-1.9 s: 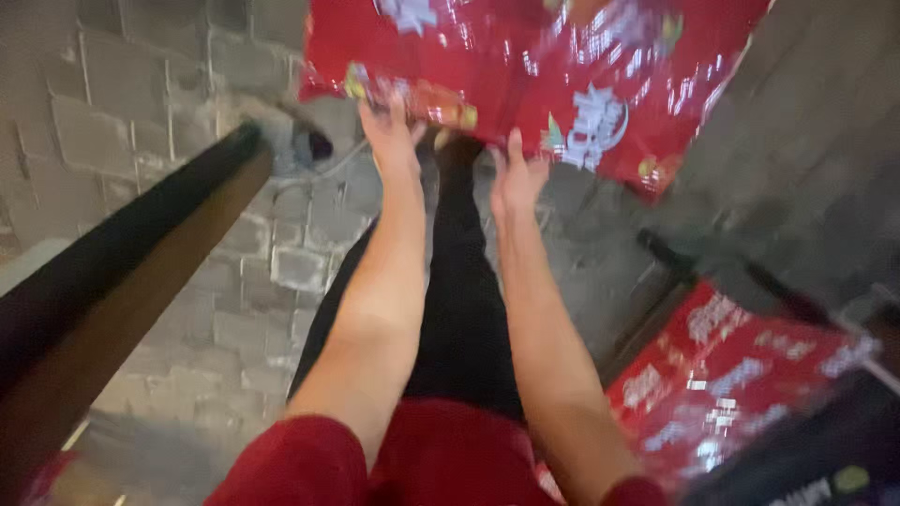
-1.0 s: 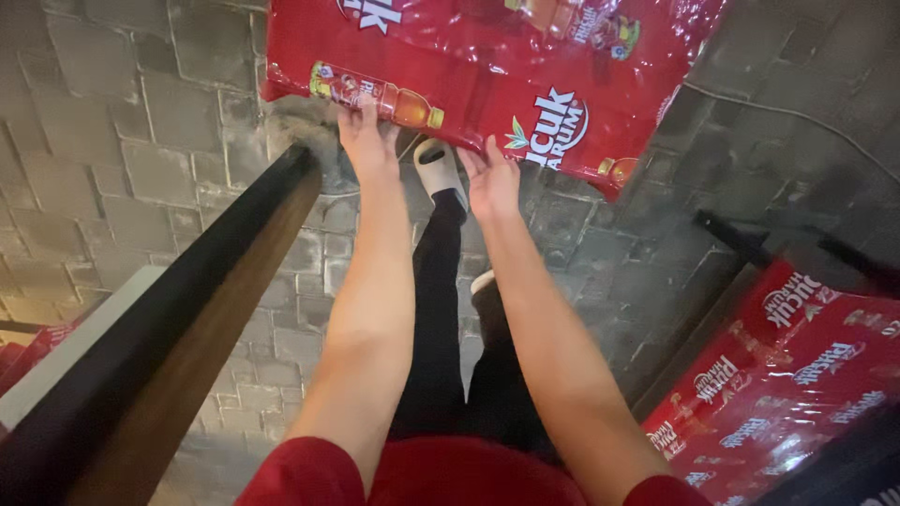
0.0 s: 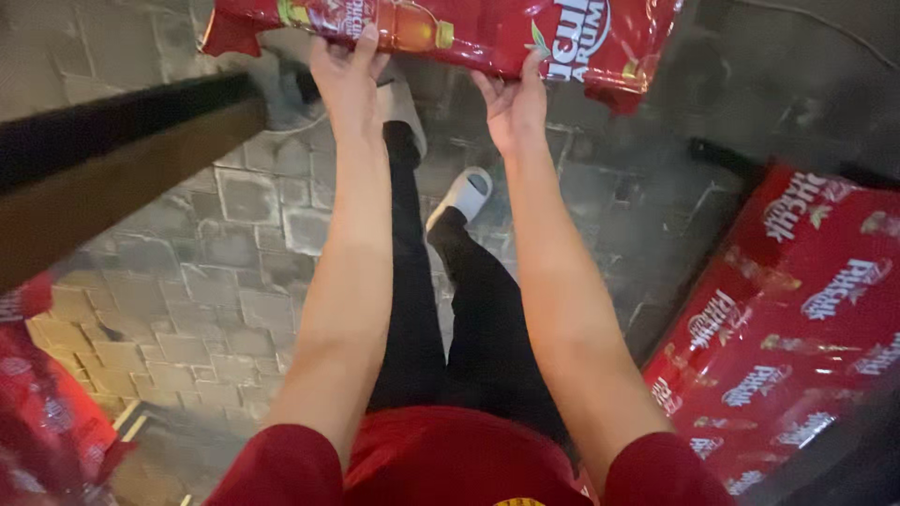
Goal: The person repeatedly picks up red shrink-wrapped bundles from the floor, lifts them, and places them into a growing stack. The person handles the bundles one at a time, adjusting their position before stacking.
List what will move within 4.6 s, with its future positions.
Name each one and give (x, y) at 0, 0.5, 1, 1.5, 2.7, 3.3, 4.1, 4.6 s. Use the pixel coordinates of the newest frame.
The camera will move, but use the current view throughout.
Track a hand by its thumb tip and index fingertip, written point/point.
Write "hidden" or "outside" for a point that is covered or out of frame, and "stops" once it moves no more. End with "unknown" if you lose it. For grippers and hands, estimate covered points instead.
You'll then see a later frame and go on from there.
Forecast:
low table with red plastic cover and green menu (no. 03): (443, 21) (491, 71) (482, 80) (493, 79) (426, 113) (407, 114) (473, 133) (478, 147)
left hand: (371, 0)/outside (410, 68)/(370, 46) (407, 116)/(391, 110) (414, 92)/(415, 81) (373, 135)/(356, 120) (372, 144)/(338, 118) (445, 187)/(414, 167) (446, 198)/(422, 183)
right hand: (550, 19)/outside (580, 51)/(550, 37) (543, 102)/(513, 94) (530, 103)/(535, 84) (472, 147)/(453, 138) (517, 149)/(485, 137) (585, 167)/(548, 158) (585, 181)/(554, 171)

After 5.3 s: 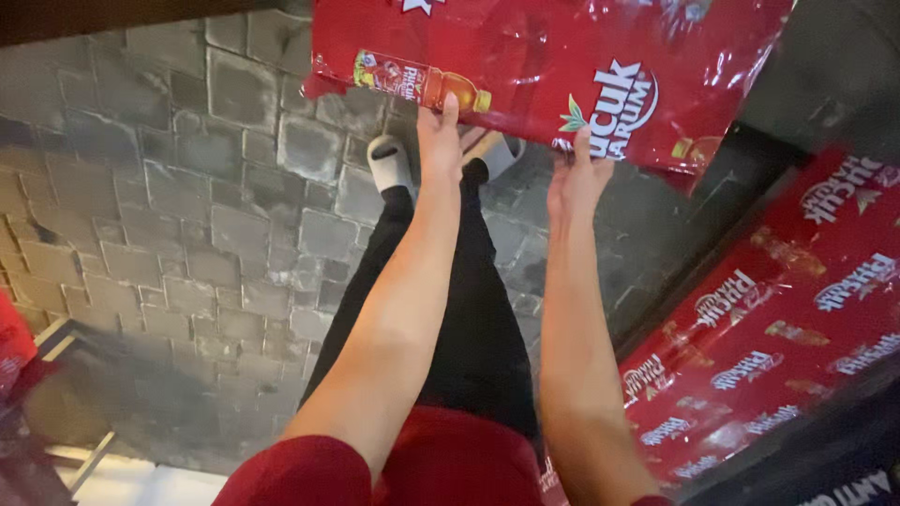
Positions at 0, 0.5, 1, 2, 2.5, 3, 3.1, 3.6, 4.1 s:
low table with red plastic cover and green menu (no. 03): (541, 53) (471, 74) (441, 92) (438, 135) (503, 156) (520, 162) (512, 167) (503, 176) (542, 120)
left hand: (450, 81)/(441, 67) (392, 67)/(388, 51) (371, 73)/(365, 58) (360, 115)/(353, 103) (419, 165)/(402, 147) (439, 174)/(419, 156) (436, 178)/(418, 161) (438, 179)/(424, 168) (432, 204)/(425, 201)
right hand: (586, 119)/(603, 103) (526, 117)/(546, 108) (497, 129)/(510, 123) (506, 160)/(484, 151) (566, 182)/(545, 168) (568, 188)/(549, 179) (557, 195)/(538, 188) (551, 202)/(531, 196) (530, 243)/(524, 241)

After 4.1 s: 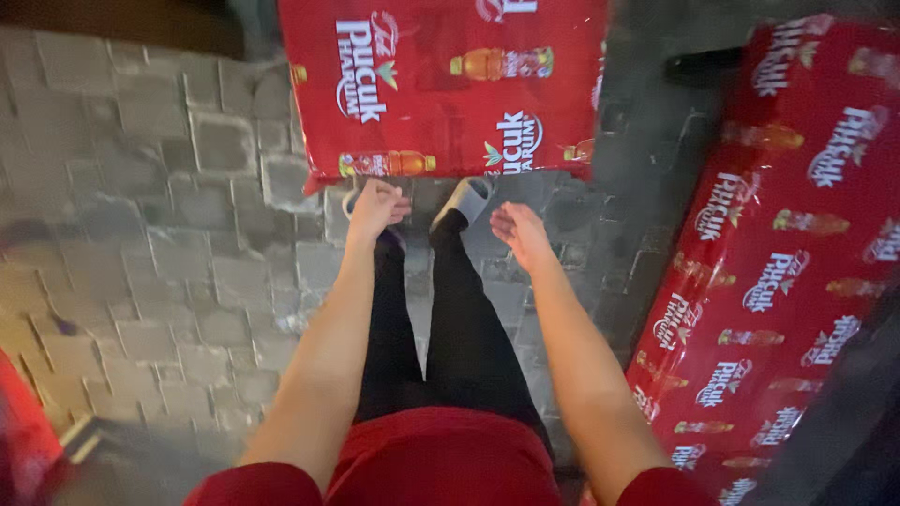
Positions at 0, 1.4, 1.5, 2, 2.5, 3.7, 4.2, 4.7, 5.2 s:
left hand: (402, 183)/(397, 185) (455, 185)/(453, 181) (486, 186)/(484, 182) (613, 170)/(610, 166) (652, 146)/(649, 142) outside outside (499, 65)/(501, 62) (455, 153)/(456, 149)
right hand: (507, 200)/(503, 202) (528, 179)/(521, 176) (557, 188)/(549, 185) (649, 180)/(638, 176) (685, 155)/(672, 152) outside outside (483, 10)/(484, 15) (458, 104)/(459, 103)

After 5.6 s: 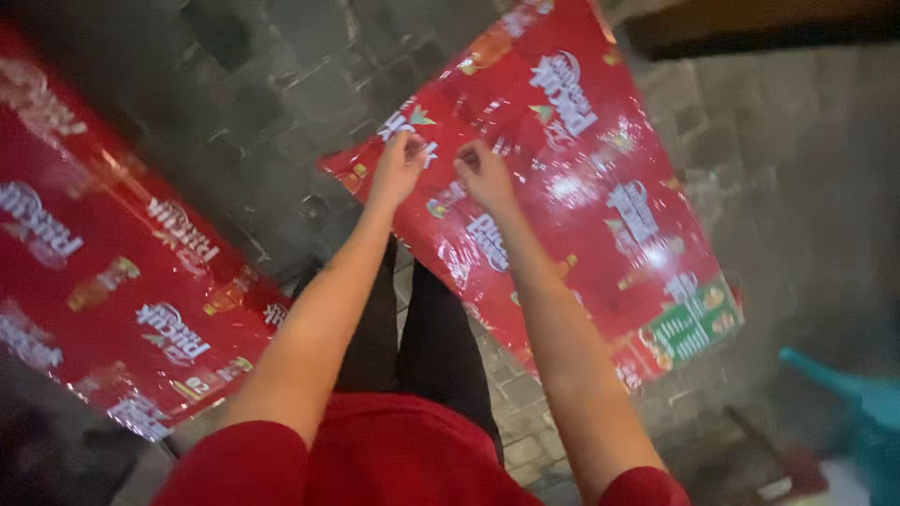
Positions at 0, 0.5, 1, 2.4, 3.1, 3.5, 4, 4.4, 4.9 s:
low table with red plastic cover and green menu (no. 03): (562, 211) (561, 218) (557, 216) (573, 178) (587, 193) stops
left hand: (434, 139)/(427, 125) (415, 120)/(392, 116) (421, 128)/(402, 131) (452, 47)/(436, 7) (465, 131)/(466, 90) (507, 169)/(513, 144) (551, 304)/(558, 287) (552, 395)/(563, 381) (567, 394)/(575, 378)
right hand: (445, 153)/(450, 142) (437, 115)/(435, 63) (454, 118)/(461, 75) (483, 33)/outside (487, 189)/(501, 168) (491, 235)/(504, 224) (528, 353)/(534, 345) (542, 415)/(550, 405) (538, 415)/(543, 407)

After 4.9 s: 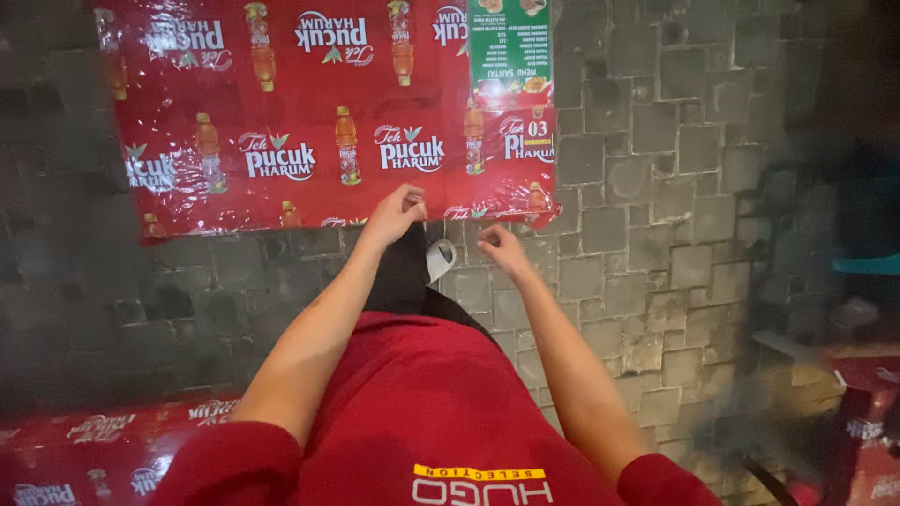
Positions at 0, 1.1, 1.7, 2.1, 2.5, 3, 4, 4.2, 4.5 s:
low table with red plastic cover and green menu (no. 03): (330, 101) (330, 101) (397, 111) (428, 122) (417, 119) (408, 102) (424, 99) (421, 100) (395, 95)
left hand: (431, 200)/(430, 185) (475, 121)/(469, 114) (468, 185)/(443, 200) (432, 196)/(418, 231) (421, 203)/(407, 222) (417, 194)/(409, 210) (426, 175)/(415, 193) (415, 181)/(406, 199) (370, 188)/(361, 196)
right hand: (471, 237)/(473, 228) (526, 142)/(524, 134) (512, 114)/(528, 90) (509, 107)/(513, 97) (513, 115)/(518, 101) (511, 83)/(517, 76) (489, 93)/(524, 43) (471, 129)/(482, 78) (431, 191)/(407, 148)

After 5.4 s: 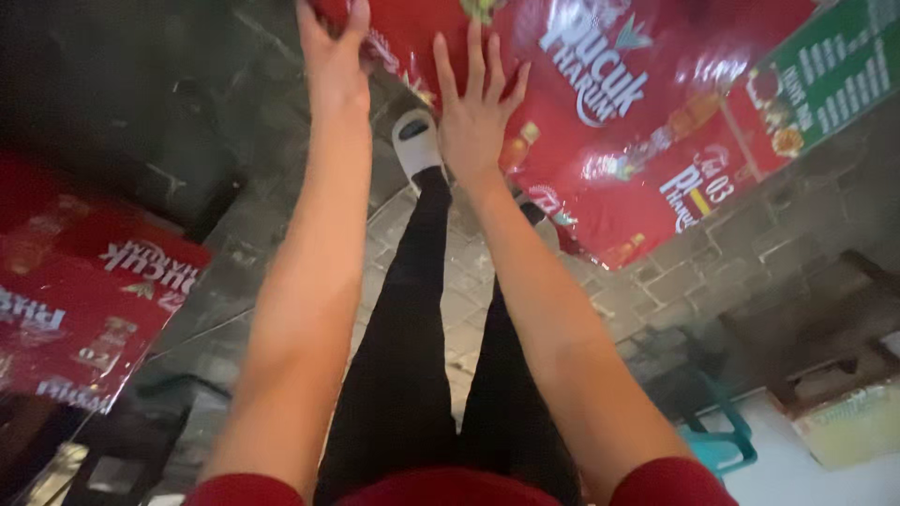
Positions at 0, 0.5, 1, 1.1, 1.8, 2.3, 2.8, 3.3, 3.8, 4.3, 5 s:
low table with red plastic cover and green menu (no. 03): (619, 28) outside outside outside outside stops
left hand: outside outside outside outside (396, 19)/outside (436, 64)/(433, 45) (371, 8)/outside outside outside outside outside
right hand: (432, 96)/(438, 31) (434, 85)/(429, 20) (448, 79)/(425, 10) (451, 86)/(424, 15) (455, 81)/(461, 14) (498, 50)/(498, 30) outside outside outside outside unknown

